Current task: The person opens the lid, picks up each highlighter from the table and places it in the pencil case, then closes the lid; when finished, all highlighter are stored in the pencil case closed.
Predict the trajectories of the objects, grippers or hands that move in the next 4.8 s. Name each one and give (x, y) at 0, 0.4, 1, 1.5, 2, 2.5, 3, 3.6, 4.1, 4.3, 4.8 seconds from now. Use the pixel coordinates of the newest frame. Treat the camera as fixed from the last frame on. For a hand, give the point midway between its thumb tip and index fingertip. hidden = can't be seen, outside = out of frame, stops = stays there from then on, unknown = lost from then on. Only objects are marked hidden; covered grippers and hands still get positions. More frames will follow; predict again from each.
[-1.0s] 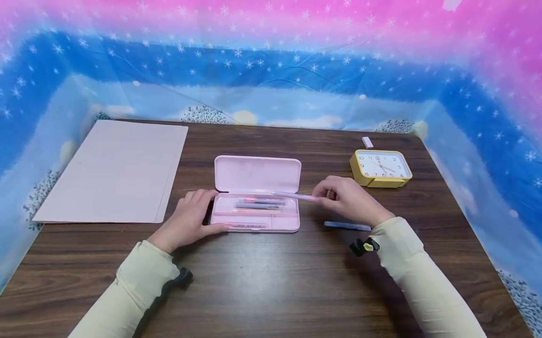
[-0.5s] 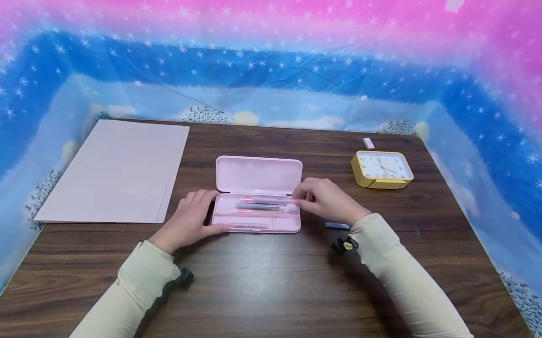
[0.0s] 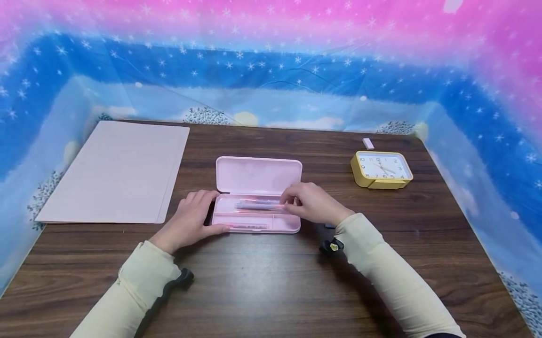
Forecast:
blue highlighter: (330, 226) (330, 226) (330, 226) (330, 226) (330, 226) (351, 223) (349, 224) (349, 224) (345, 219) (341, 215) (336, 212)
right hand: (278, 204) (274, 208) (283, 204) (310, 201) (338, 207) (352, 218) (354, 224) (353, 224) (350, 220) (348, 217) (344, 215)

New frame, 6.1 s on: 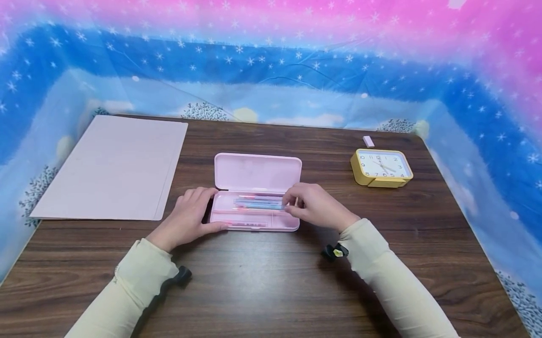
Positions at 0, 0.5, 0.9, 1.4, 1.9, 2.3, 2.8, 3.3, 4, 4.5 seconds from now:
blue highlighter: (265, 205) (243, 215) (239, 217) stops
pink pencil case with hinged lid: (257, 192) (257, 192) (257, 192) (257, 192) (257, 192) (257, 192) (257, 192) (256, 193) (255, 199) (254, 206)
right hand: (280, 206) (258, 212) (253, 214) (253, 213) (260, 204) (278, 180) (293, 163) (291, 163) (293, 178) (292, 199)

